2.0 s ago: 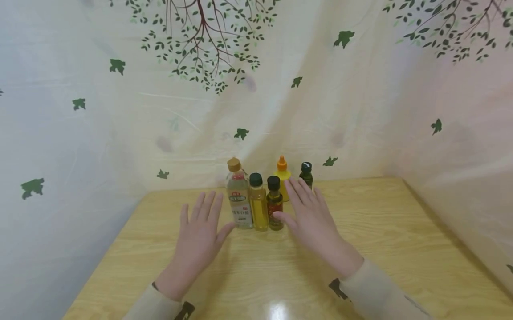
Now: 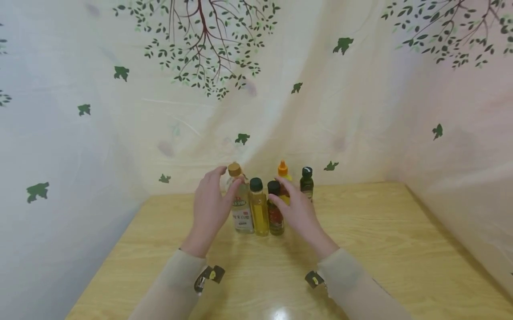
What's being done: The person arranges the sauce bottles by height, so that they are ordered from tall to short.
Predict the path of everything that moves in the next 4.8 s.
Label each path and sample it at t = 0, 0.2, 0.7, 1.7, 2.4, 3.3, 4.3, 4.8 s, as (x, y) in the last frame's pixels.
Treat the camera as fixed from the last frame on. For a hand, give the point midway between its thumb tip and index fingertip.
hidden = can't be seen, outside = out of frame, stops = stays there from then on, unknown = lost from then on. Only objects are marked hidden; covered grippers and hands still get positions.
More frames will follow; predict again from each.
clear vinegar bottle with gold cap: (240, 201) (240, 201) (240, 200) (237, 201) (212, 200) (195, 190) stops
left hand: (234, 173) (237, 172) (239, 171) (234, 170) (205, 169) (186, 159) stops

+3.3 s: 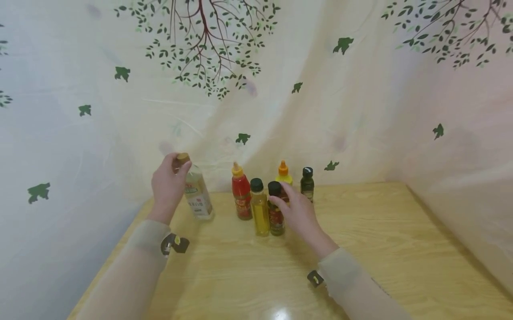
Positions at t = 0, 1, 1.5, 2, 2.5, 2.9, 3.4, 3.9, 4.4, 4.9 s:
left hand: (187, 158) (186, 157) (186, 158) (183, 156) (178, 154) (190, 156) (215, 161) (230, 167) (239, 176) (241, 179)

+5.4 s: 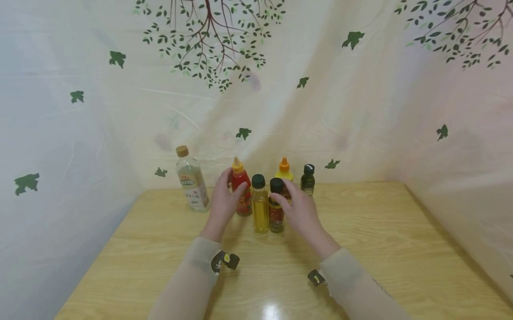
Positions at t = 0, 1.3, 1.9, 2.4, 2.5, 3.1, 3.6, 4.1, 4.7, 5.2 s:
red ketchup squeeze bottle: (241, 189) (223, 185) (218, 186) stops
left hand: (241, 175) (222, 171) (218, 174) (217, 175) (218, 175) (217, 175) (217, 175) (217, 176) (217, 174) (213, 161)

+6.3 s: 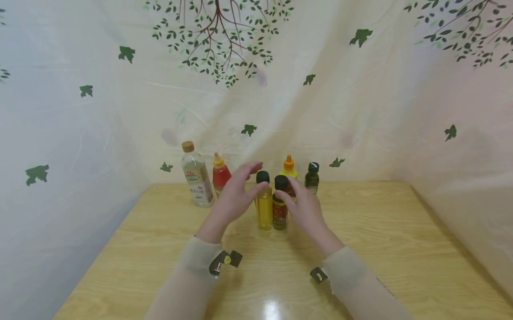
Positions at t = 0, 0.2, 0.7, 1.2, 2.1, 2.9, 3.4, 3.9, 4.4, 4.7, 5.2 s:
yellow oil bottle with dark cap: (264, 202) (264, 202) (263, 202) (263, 202) (255, 198) (249, 189) (248, 186) stops
left hand: (266, 173) (267, 175) (268, 177) (267, 177) (257, 171) (248, 163) (246, 162) stops

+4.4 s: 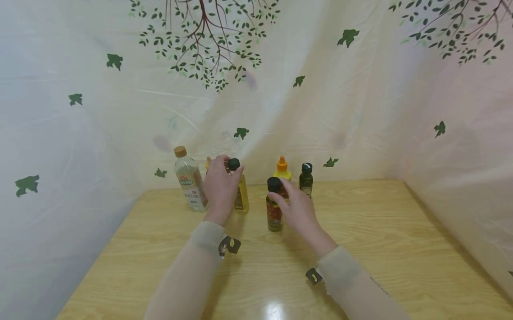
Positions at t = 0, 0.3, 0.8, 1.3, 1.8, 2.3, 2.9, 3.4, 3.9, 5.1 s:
small oil bottle with red label: (274, 205) (274, 205) (274, 205) (274, 205) (274, 205) (272, 194) (262, 186) (259, 187) stops
right hand: (271, 188) (271, 187) (271, 187) (271, 188) (271, 187) (269, 173) (259, 165) stops

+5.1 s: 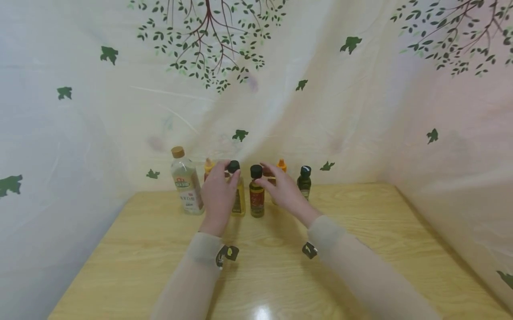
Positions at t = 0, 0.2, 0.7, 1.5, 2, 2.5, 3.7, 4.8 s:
yellow mustard squeeze bottle: (280, 181) (280, 181) (280, 181) (280, 181) (280, 181) (278, 184) (274, 189) (275, 199)
right hand: (259, 171) (264, 167) (280, 155) (280, 159) (279, 164) (280, 165) (279, 172) (279, 182)

